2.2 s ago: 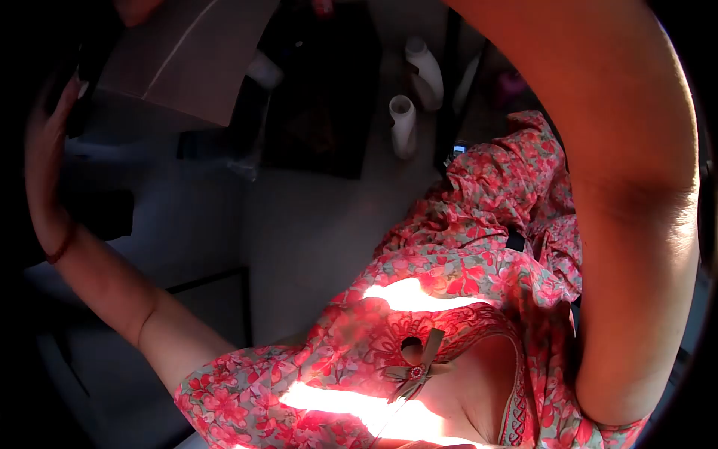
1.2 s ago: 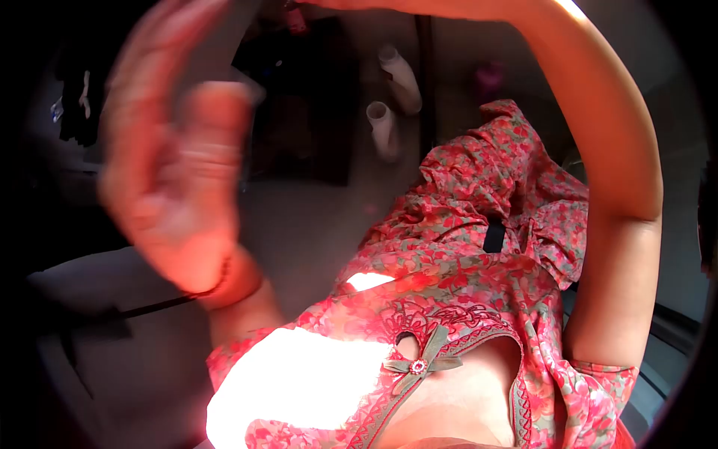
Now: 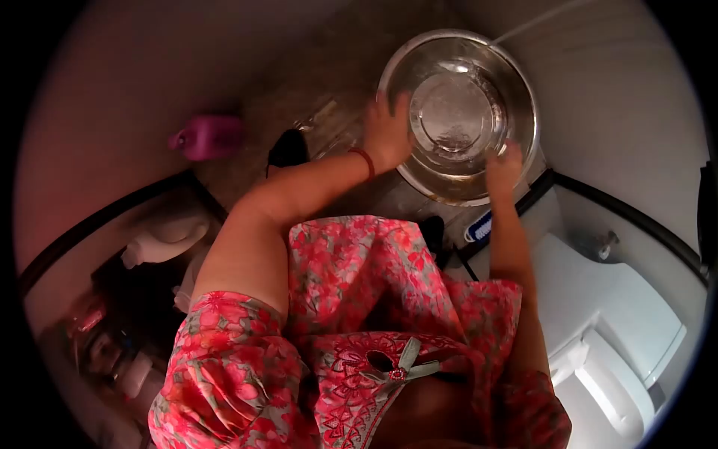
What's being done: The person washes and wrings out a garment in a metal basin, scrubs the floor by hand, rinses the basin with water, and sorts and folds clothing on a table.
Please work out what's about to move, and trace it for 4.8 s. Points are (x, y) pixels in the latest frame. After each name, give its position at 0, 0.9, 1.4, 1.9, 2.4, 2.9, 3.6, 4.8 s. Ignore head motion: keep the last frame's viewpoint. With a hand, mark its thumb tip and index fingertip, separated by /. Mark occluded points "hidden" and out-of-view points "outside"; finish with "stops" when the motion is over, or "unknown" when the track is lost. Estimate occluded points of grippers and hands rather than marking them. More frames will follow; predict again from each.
round metal basin: (458, 117) (463, 144) (452, 164) (452, 150) (472, 201) (467, 215) (466, 202) (443, 168)
pink pump bottle: (210, 137) (210, 137) (210, 137) (210, 137) (210, 137) (210, 137) (218, 123) (185, 167)
left hand: (406, 123)/(402, 105) (391, 196)/(391, 179) (363, 213)/(376, 202) (380, 231)/(394, 218) (386, 248)/(390, 243) (252, 149)/(239, 142) (237, 125)/(202, 114) (253, 118)/(229, 113)
right hand: (498, 150)/(514, 140) (532, 178)/(536, 168) (523, 170)/(521, 167) (480, 144)/(495, 164) (544, 190)/(546, 208) (525, 268)/(525, 256) (475, 272)/(472, 264) (341, 170)/(335, 157)

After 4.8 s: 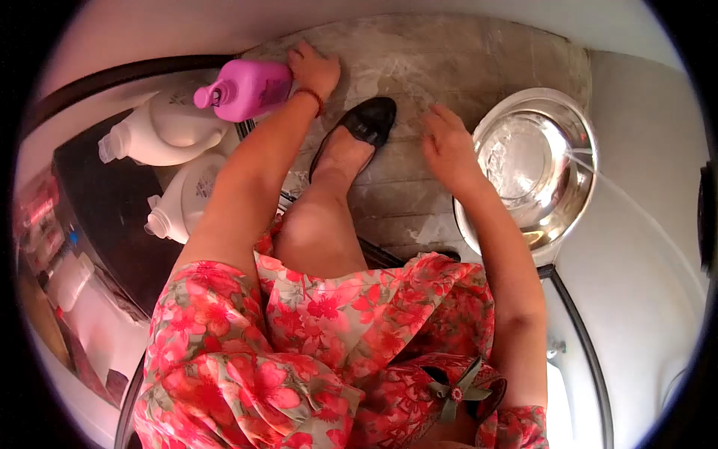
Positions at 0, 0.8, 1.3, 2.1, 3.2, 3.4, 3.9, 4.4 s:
round metal basin: (527, 171) (527, 171) (527, 171) (527, 171) (526, 165) (524, 161) (524, 173) (528, 207)
left hand: (334, 51)/(308, 40) (358, 30)/(336, 19) (436, 48)/(437, 23) (449, 79)/(467, 49) (475, 78)/(467, 66) (497, 112)/(498, 90) (479, 126)/(488, 97) (505, 100)/(506, 101)
right hand: (429, 135)/(425, 119) (400, 162)/(396, 139) (399, 168)/(398, 151) (397, 176)/(400, 156) (479, 219)/(487, 197) (475, 218)/(480, 194) (464, 229)/(465, 212) (533, 191)/(528, 182)

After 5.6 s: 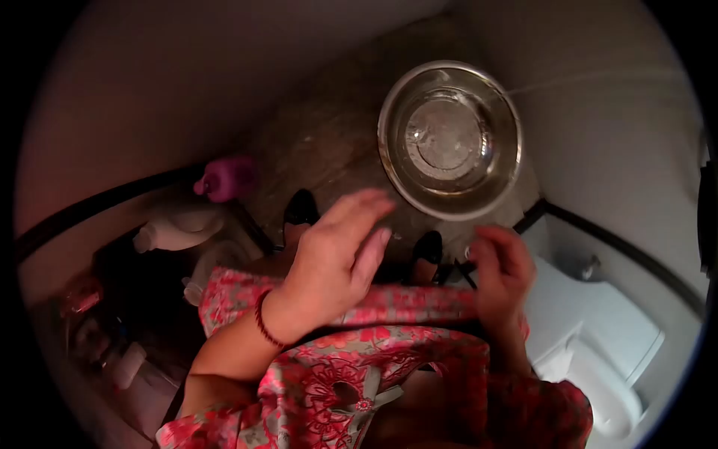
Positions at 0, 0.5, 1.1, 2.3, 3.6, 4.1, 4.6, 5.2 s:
left hand: (382, 225)/(388, 198) (382, 220)/(383, 200) (385, 250)/(385, 238) (326, 373)/(329, 356) (239, 330)/(240, 325) (241, 342)/(245, 341) (246, 405)/(247, 397) (329, 417)/(209, 394)
right hand: (478, 233)/(476, 222) (445, 206)/(441, 197) (401, 247)/(396, 239) (422, 368)/(410, 371) (184, 366)/(203, 350) (180, 372)/(203, 372) (193, 431)/(205, 434) (481, 399)/(490, 378)

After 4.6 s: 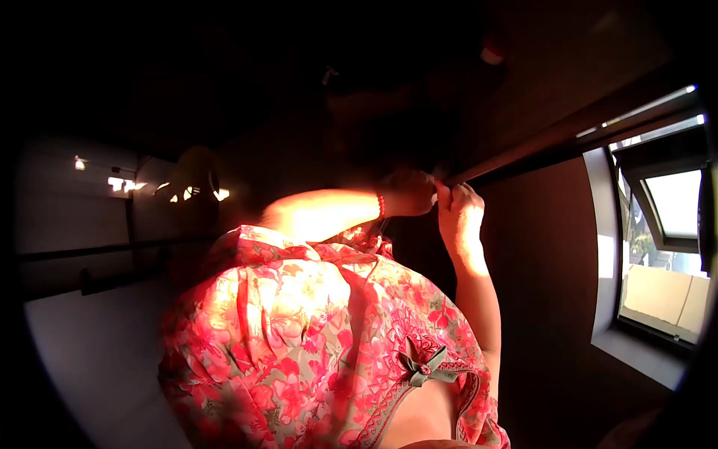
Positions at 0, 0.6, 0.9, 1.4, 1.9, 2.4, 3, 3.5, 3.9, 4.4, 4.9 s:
black garment with white logo: hidden hidden (576, 224) (573, 247) (575, 253) (590, 295) (571, 291) (581, 250) hidden hidden hidden
pink and beige clothing bundle: hidden hidden hidden hidden hidden hidden (507, 152) (507, 152) (507, 152) (507, 152) (564, 204)
left hand: (433, 195)/(431, 191) (555, 225)/(585, 203) (557, 241)/(585, 218) (550, 260)/(584, 251) (559, 260)/(591, 242) (597, 299)/(599, 293) (575, 286)/(578, 284) (594, 237)/(593, 236) (631, 223)/(623, 205) (555, 271)/(553, 270) (525, 206)/(542, 191)
right hand: (440, 180)/(447, 190) (532, 276)/(536, 272) (586, 241)/(606, 241) (573, 262)/(590, 258) (572, 269)/(586, 263) (589, 310)/(597, 307) (571, 297)/(580, 289) (583, 247)/(586, 241) (620, 224)/(619, 220) (565, 256)/(565, 252) (542, 212)/(568, 196)

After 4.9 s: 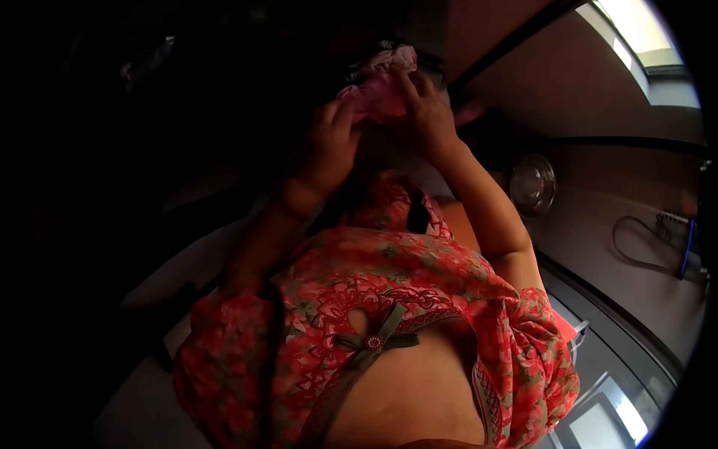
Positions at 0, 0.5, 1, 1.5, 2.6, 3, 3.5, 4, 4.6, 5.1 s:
pink and beige clothing bundle: (379, 90) (418, 97) (569, 145) (509, 18) (459, 144) hidden hidden hidden hidden hidden
dark red patterned garment: (503, 9) (503, 9) (503, 9) (503, 9) (503, 9) (503, 9) outside (526, 133) (448, 95) hidden
left hand: (357, 131)/(355, 99) (377, 124)/(394, 103) (514, 144)/(516, 105) (507, 40)/(498, 21) (315, 97)/(300, 41) (368, 118)/(362, 41) outside (575, 117)/(596, 96) (492, 116)/(518, 101) (303, 140)/(301, 133)
right hand: (390, 112)/(398, 66) (431, 111)/(444, 91) (547, 161)/(560, 141) (511, 35)/(513, 24) (382, 124)/(382, 83) (432, 46)/(463, 10) outside (610, 139)/(617, 113) (512, 99)/(500, 90) (362, 163)/(358, 146)

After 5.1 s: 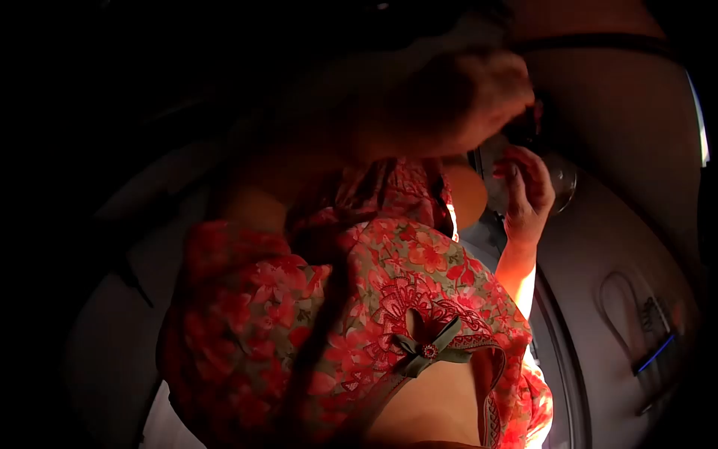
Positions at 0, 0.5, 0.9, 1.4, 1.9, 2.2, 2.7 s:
gray garment: (589, 39) (589, 39) (589, 39) (589, 39) (589, 39) (599, 62) (661, 113)
red printed garment: hidden hidden hidden (568, 76) (578, 92) (578, 92) (661, 120)
left hand: (524, 127)/(532, 122) (495, 68)/(555, 29) (513, 107)/(537, 86) (584, 122)/(609, 105) (585, 33)/(622, 32) (600, 48)/(615, 50) unknown
right hand: (512, 166)/(513, 149) (513, 101)/(579, 66) (524, 119)/(566, 86) (590, 133)/(612, 111) (627, 112)/(651, 84) (634, 120)/(652, 106) (666, 140)/(671, 121)

